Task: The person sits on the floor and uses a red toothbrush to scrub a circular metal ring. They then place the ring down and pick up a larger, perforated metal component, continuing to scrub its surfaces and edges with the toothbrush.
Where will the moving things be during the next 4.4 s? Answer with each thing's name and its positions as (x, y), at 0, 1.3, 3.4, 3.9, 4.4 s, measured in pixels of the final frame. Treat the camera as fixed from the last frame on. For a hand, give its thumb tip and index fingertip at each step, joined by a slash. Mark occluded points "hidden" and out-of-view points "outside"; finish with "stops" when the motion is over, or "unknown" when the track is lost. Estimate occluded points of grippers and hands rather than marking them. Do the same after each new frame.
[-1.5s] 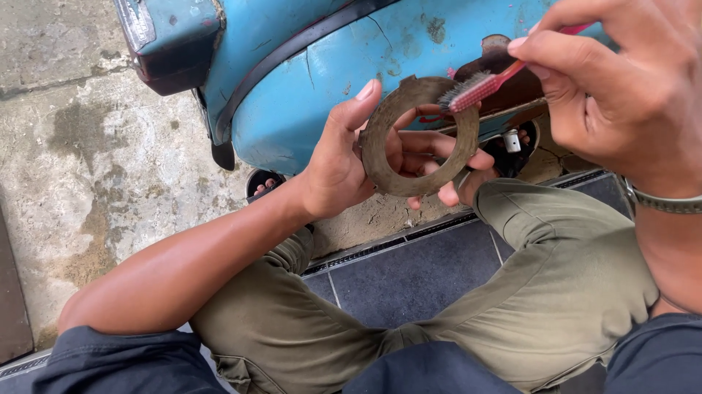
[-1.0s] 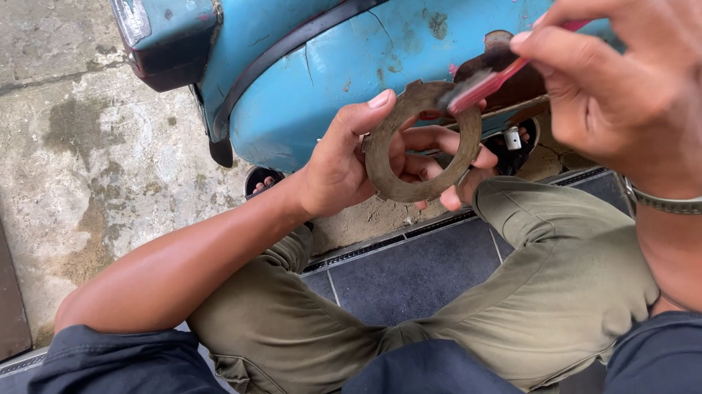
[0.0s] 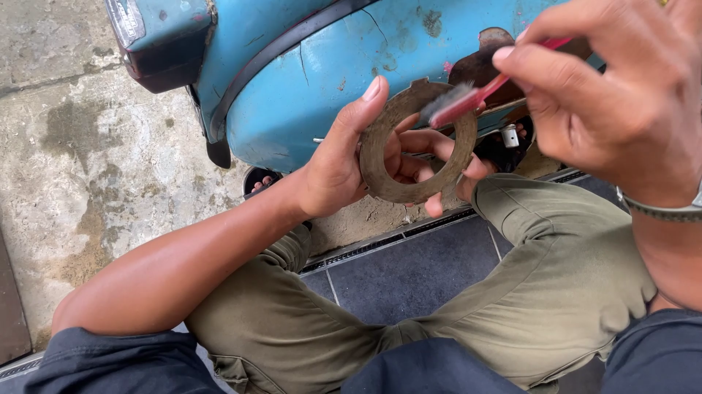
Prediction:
red toothbrush: (496, 82) (499, 86) hidden hidden (462, 64)
brownish tabbed metal ring: (418, 140) (417, 145) (405, 136) (406, 136) (401, 119)
left hand: (374, 87)/(474, 113) (368, 78)/(479, 108) (344, 58)/(474, 114) (343, 58)/(476, 108) (340, 51)/(459, 88)

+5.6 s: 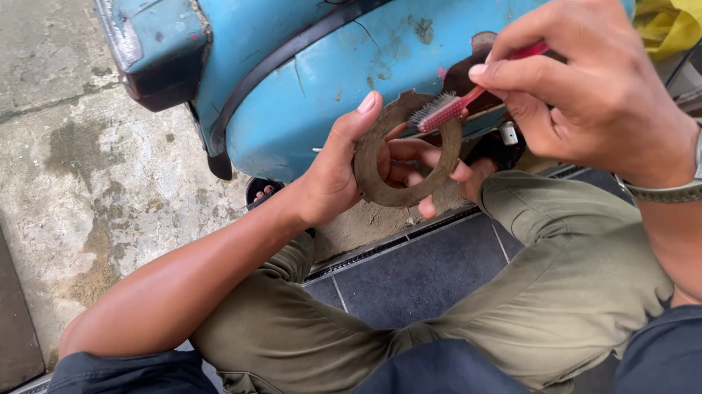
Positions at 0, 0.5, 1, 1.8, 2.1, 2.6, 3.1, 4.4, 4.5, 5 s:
red toothbrush: (477, 90) (616, 148) outside (604, 322) (585, 318) (576, 309) (556, 293) (530, 269) (534, 268) (537, 277)
brownish tabbed metal ring: (408, 149) (502, 183) (700, 242) (594, 295) (582, 289) (578, 280) (557, 266) (523, 258) stops
silvery tabbed metal ring: hidden hidden hidden (537, 243) (525, 245) (529, 241) (519, 218) (504, 228) (506, 226) (514, 218)
perforated metal disc with center hub: hidden hidden hidden hidden hidden hidden (548, 251) (562, 266) (566, 266) (594, 277)
left hand: (366, 97)/(457, 111) (461, 130)/(521, 142) outside/(661, 215) (519, 267)/(556, 227) (511, 256)/(541, 228) (514, 254)/(535, 221) (503, 229)/(516, 202) (479, 236)/(505, 210) (479, 234)/(505, 211) (487, 227)/(509, 203)
right hand: (502, 66)/(490, 70) (590, 147)/(586, 123) outside/(695, 226) (596, 309)/(590, 309) (584, 304)/(577, 303) (578, 298)/(573, 294) (556, 282)/(550, 280) (524, 265)/(537, 264) (527, 264)/(537, 264) (531, 275)/(540, 271)

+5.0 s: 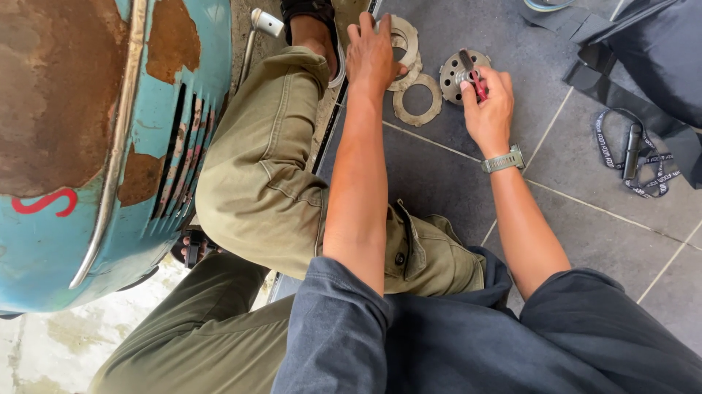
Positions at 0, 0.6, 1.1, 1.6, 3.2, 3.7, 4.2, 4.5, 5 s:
red toothbrush: (476, 80) (480, 78) (437, 56) (443, 33) hidden outside outside outside outside
silvery tabbed metal ring: (394, 42) (394, 38) (397, 34) (388, 30) (247, 156) stops
perforated metal disc with center hub: (465, 77) (472, 71) (439, 66) stops
left hand: (398, 68)/(386, 19) (395, 70)/(382, 21) (400, 62)/(392, 12) (407, 57)/(385, 13) unknown
right hand: (468, 86)/(474, 70) (476, 87)/(489, 59) (431, 64)/(444, 45) (433, 47)/(434, 43) outside outside outside outside outside

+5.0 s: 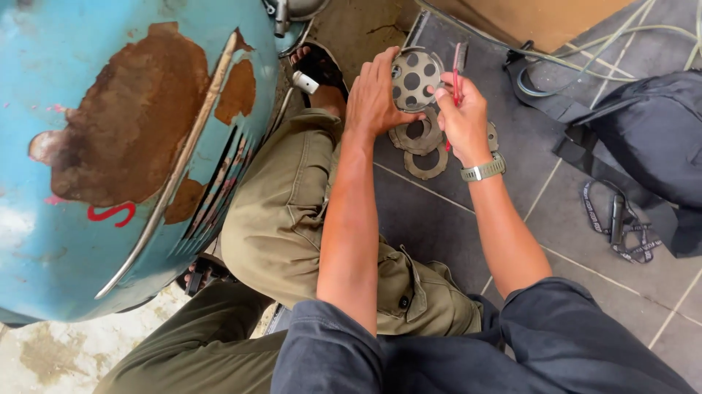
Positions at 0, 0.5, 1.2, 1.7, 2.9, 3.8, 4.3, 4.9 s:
red toothbrush: (455, 93) (441, 129) (513, 114) (532, 109) (459, 79) (499, 144) (505, 142) (499, 149)
silvery tabbed metal ring: (416, 129) (412, 139) (471, 103) (493, 93) hidden (459, 128) stops
perforated metal disc with center hub: (487, 137) (487, 137) (487, 137) (487, 137) (487, 137) (484, 152) (482, 143) (481, 154)
perforated metal clutch basket: (415, 80) (416, 82) (413, 79) (417, 77) (423, 101) (440, 107) (443, 116) (430, 113)
left hand: (420, 117)/(395, 50) (420, 119)/(399, 57) (417, 116)/(394, 51) (413, 102)/(399, 65) (419, 135)/(414, 65) (433, 140)/(431, 72) (430, 149)/(443, 80) (422, 143)/(423, 83)
right hand: (441, 94)/(441, 79) (427, 135)/(441, 129) (493, 109)/(501, 105) (516, 96)/(521, 92) (445, 74)/(450, 73) (485, 151)/(498, 149) (484, 145)/(496, 141) (482, 153)/(493, 154)

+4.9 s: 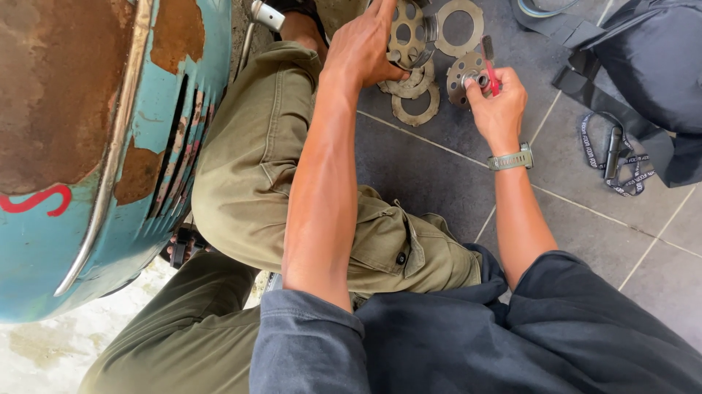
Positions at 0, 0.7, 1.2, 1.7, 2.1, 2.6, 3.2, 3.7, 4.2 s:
red toothbrush: (491, 74) (496, 78) (480, 51) (470, 66) (462, 69) (456, 76) (422, 98) (274, 204) (256, 221)
perforated metal disc with center hub: (472, 80) (474, 81) (442, 41) (421, 49) (410, 60) (410, 65) (352, 98) (200, 234) (165, 253)
perforated metal clutch basket: (408, 34) (413, 43) (427, 44) (408, 51) (401, 55) (404, 61) (361, 88) (253, 187) (216, 210)
left hand: (401, 75)/outside (405, 85)/outside (424, 100)/outside (397, 125)/outside (398, 127)/outside (404, 136)/(406, 4) (368, 165)/(331, 20) (305, 246)/(200, 132) (274, 267)/(149, 160)
right hand: (471, 82)/(484, 82) (474, 83)/(487, 83) (448, 49)/(467, 44) (425, 62)/(449, 44) (420, 73)/(434, 50) (411, 77)/(436, 66) (363, 110)/(382, 78) (262, 212)/(244, 187) (247, 229)/(211, 202)

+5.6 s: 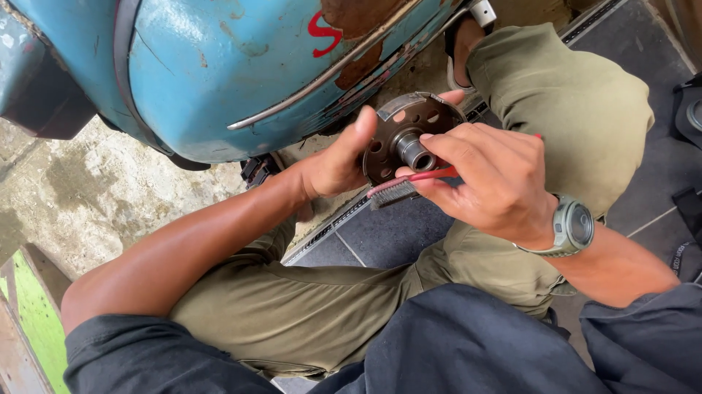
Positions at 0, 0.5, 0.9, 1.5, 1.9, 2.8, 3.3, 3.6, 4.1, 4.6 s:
red toothbrush: (444, 173) (447, 167) (459, 175) (467, 179) (463, 179) (464, 179) (462, 181) (464, 184) (467, 183) (458, 185)
perforated metal disc with center hub: (411, 146) (427, 139) (428, 143) hidden hidden hidden hidden hidden hidden hidden
perforated metal clutch basket: (412, 140) (419, 126) (418, 130) (419, 134) (418, 141) stops
left hand: (372, 111)/(439, 112) (407, 160)/(430, 67) (429, 190)/(426, 65) (429, 205)/(424, 70) (416, 206)/(428, 80) (411, 207)/(427, 84) (410, 209)/(425, 86) (410, 208)/(429, 88) stops
right hand: (410, 164)/(428, 139) (428, 158)/(437, 131) (429, 158)/(449, 138) (435, 159)/(463, 144) (433, 167)/(460, 147) (437, 165)/(459, 153) (437, 163)/(452, 153) (435, 165)/(455, 159) (433, 166)/(450, 150) (430, 166)/(448, 149)

